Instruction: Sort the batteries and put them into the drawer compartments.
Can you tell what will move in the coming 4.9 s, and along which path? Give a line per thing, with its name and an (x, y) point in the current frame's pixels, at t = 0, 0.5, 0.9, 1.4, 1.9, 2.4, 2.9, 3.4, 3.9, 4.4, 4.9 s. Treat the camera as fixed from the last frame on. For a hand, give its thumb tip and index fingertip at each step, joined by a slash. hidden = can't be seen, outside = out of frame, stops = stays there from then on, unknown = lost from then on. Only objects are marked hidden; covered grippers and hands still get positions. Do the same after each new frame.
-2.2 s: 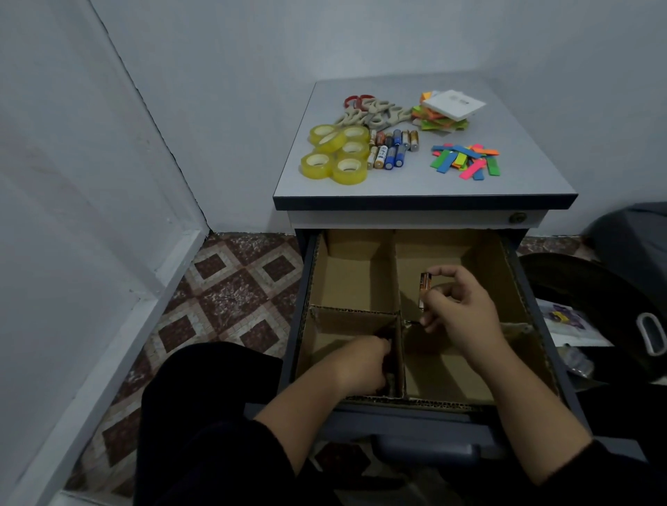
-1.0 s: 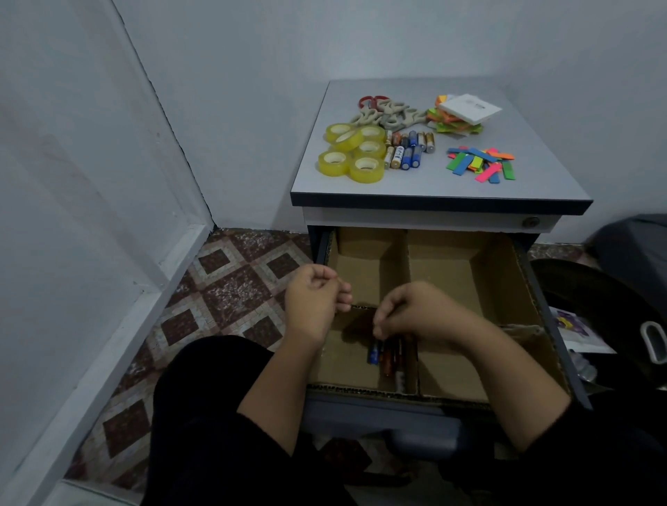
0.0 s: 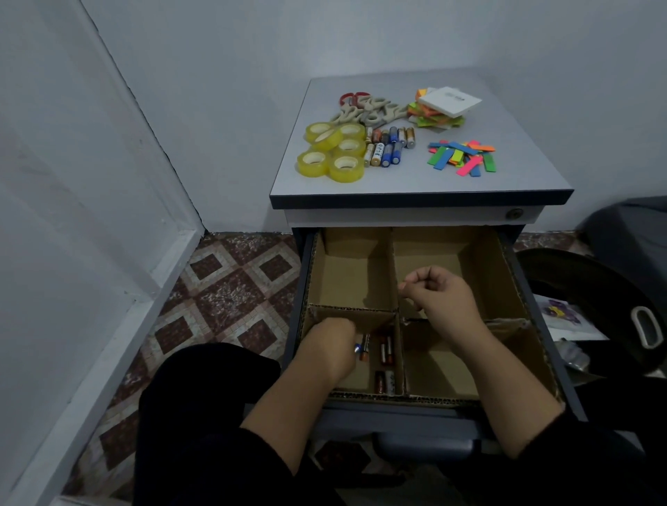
blue battery: (357, 347) (367, 377) (368, 354) (370, 348) stops
blue battery: (387, 154) (387, 154) (387, 154) (387, 154) (387, 154) (387, 154) (378, 221) (369, 298) (363, 342) (361, 348) (361, 348)
blue battery: (397, 152) (397, 152) (397, 152) (397, 152) (397, 152) (397, 152) (401, 163) (416, 245) (411, 264) (361, 316) hidden
left hand: (356, 346)/(348, 354) (364, 374)/(351, 365) (365, 368)/(354, 365) (363, 362)/(357, 347) (366, 335)/(362, 347) (376, 172)/(381, 145) (385, 166)/(381, 165) (361, 310)/(363, 312) (367, 356)/(356, 356) (293, 274)/(302, 277) (294, 279)/(301, 276)
right hand: (400, 285)/(404, 284) (400, 284)/(403, 284) (398, 285)/(401, 285) (398, 286)/(401, 285) (411, 274)/(414, 270) (408, 168)/(405, 140) (405, 167)/(407, 169) (424, 261)/(429, 245) (420, 278)/(421, 263) (364, 325)/(357, 318) (358, 342)/(347, 342)

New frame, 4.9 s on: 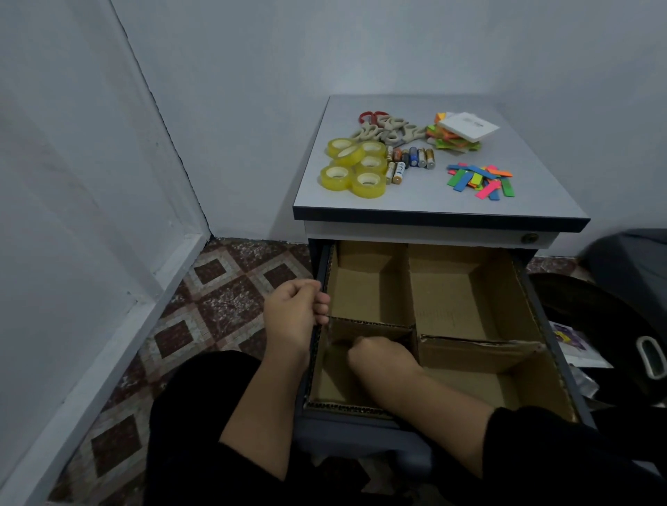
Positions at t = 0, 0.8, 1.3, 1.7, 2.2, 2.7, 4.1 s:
white battery: (398, 172) (398, 172) (398, 172) (409, 179) (424, 189) (451, 243) (419, 299)
gold battery: (390, 172) (390, 172) (390, 172) (396, 180) (406, 191) (417, 204) hidden
left hand: (313, 289)/(321, 287) (319, 291)/(329, 290) (385, 180)/(386, 173) (391, 165)/(385, 164) (401, 176)/(392, 168) (412, 190)/(407, 180) (352, 365)/(346, 367)
right hand: (372, 357)/(359, 356) (368, 352)/(357, 350) (418, 184)/(415, 167) (403, 183)/(407, 176) (434, 187)/(437, 172) (471, 239)/(475, 228) (431, 292)/(434, 282)

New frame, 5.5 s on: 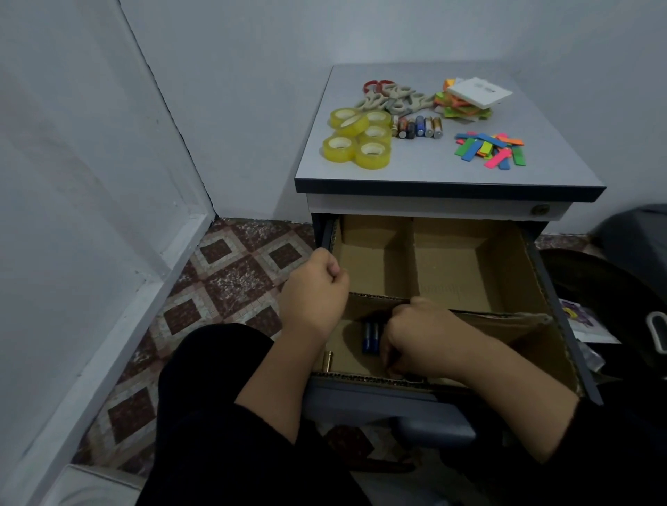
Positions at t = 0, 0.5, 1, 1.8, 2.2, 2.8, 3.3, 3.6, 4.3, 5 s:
gold battery: (438, 127) (438, 127) (438, 127) (438, 127) (438, 127) (438, 127) (438, 127) (438, 127) (445, 142) (449, 149)
left hand: (340, 266)/(335, 274) (341, 267)/(336, 274) (373, 313)/(368, 316) (383, 355)/(381, 355) (382, 368)/(394, 349) (379, 367)/(386, 352) (400, 292)/(403, 298) (422, 155)/(427, 143) (429, 128)/(424, 119) (429, 141)/(419, 145)
right hand: (382, 354)/(378, 355) (390, 347)/(388, 347) (381, 300)/(382, 302) (408, 283)/(409, 285) (408, 283)/(409, 285) (409, 283)/(409, 285) (425, 250)/(423, 248) (450, 155)/(451, 132) (445, 149)/(455, 141) (454, 155)/(460, 138)

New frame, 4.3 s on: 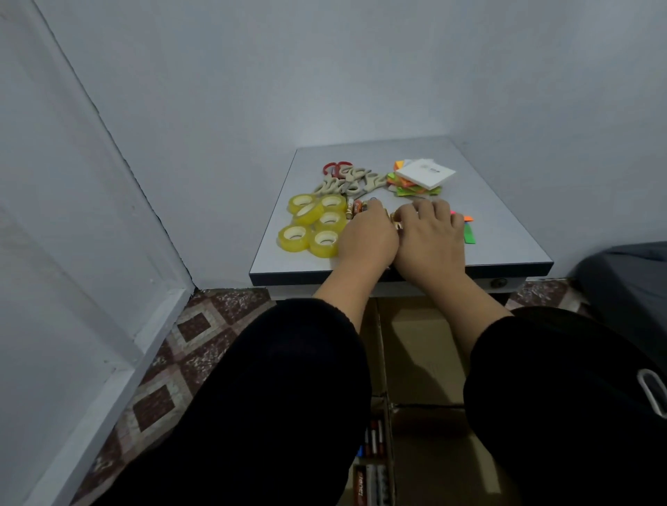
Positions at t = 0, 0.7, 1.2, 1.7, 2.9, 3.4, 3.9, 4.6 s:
gold battery: hidden hidden (347, 426) hidden (303, 479) stops
gold battery: (397, 223) (399, 233) (424, 368) (408, 379) (315, 475) stops
left hand: (378, 214)/(374, 204) (377, 229)/(368, 234) (335, 423)/(355, 421) (315, 448)/(322, 448) (289, 363)/(292, 373) (293, 365)/(296, 374) (352, 287)/(357, 270) (357, 224)/(360, 213)
right hand: (396, 233)/(406, 223) (403, 241)/(408, 223) (428, 353)/(411, 344) (409, 366)/(410, 357) (320, 461)/(321, 452) (321, 453)/(316, 437) (392, 258)/(387, 247) (366, 223)/(360, 198)

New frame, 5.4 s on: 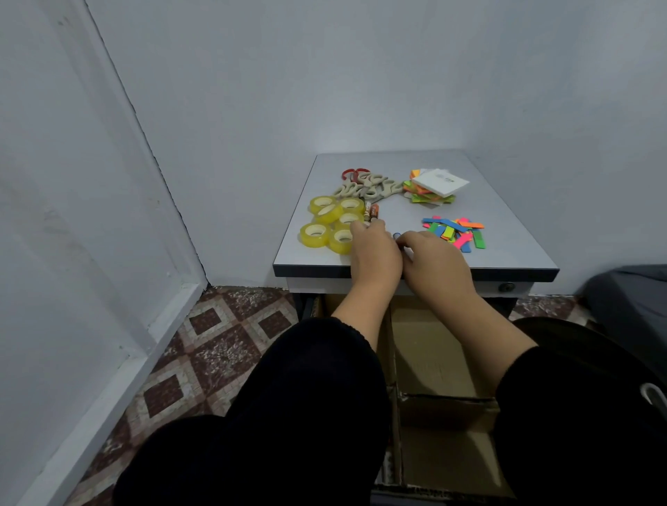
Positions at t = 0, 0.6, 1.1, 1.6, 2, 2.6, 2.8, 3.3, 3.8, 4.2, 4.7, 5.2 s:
blue battery: (397, 237) (394, 289) (390, 341) (368, 372) (352, 395) (330, 424) stops
black and gold battery: hidden hidden (350, 329) (314, 354) (319, 352) (319, 356) (323, 360) (345, 395) (368, 432) (387, 462) stops
left hand: (379, 233)/(380, 229) (388, 241)/(387, 233) (353, 338)/(358, 322) (312, 345)/(313, 335) (318, 346)/(317, 333) (317, 349)/(318, 336) (324, 352)/(321, 344) (374, 444)/(375, 438) (382, 465)/(383, 462) (325, 411)/(330, 415) (336, 425)/(338, 431) (340, 449)/(336, 456)
right hand: (399, 243)/(396, 238) (403, 254)/(406, 243) (385, 353)/(379, 325) (331, 433)/(326, 419) (341, 419)/(329, 415) (366, 434)/(352, 416) (362, 440)/(355, 436) (382, 375)/(397, 385) (383, 369)/(399, 384) stops

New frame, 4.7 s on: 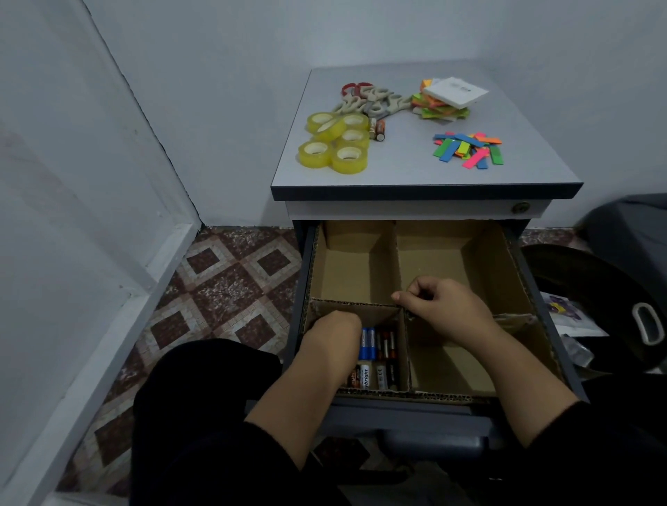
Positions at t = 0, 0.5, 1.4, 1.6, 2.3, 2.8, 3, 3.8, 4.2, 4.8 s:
orange battery: (380, 129) (380, 129) (380, 129) (380, 129) (379, 134) (397, 146) (406, 151) (410, 272) (372, 352) hidden
silver battery: (373, 127) (373, 127) (373, 127) (373, 127) (373, 127) (377, 131) (380, 141) (400, 191) (344, 317) (323, 297)
left hand: (342, 345)/(344, 351) (347, 366)/(343, 371) (345, 332)/(344, 336) (364, 303)/(372, 312) (347, 98)/(358, 97) (372, 104)/(379, 109) (383, 122)/(382, 124) (411, 200)/(412, 180) (341, 330)/(350, 311) (312, 298)/(321, 298)
right hand: (392, 291)/(406, 306) (392, 292)/(406, 307) (392, 292)/(406, 306) (402, 270)/(409, 282) (381, 134)/(367, 129) (402, 150)/(396, 143) (409, 154)/(405, 136) (427, 274)/(432, 253) (378, 330)/(363, 315) (351, 352)/(340, 352)

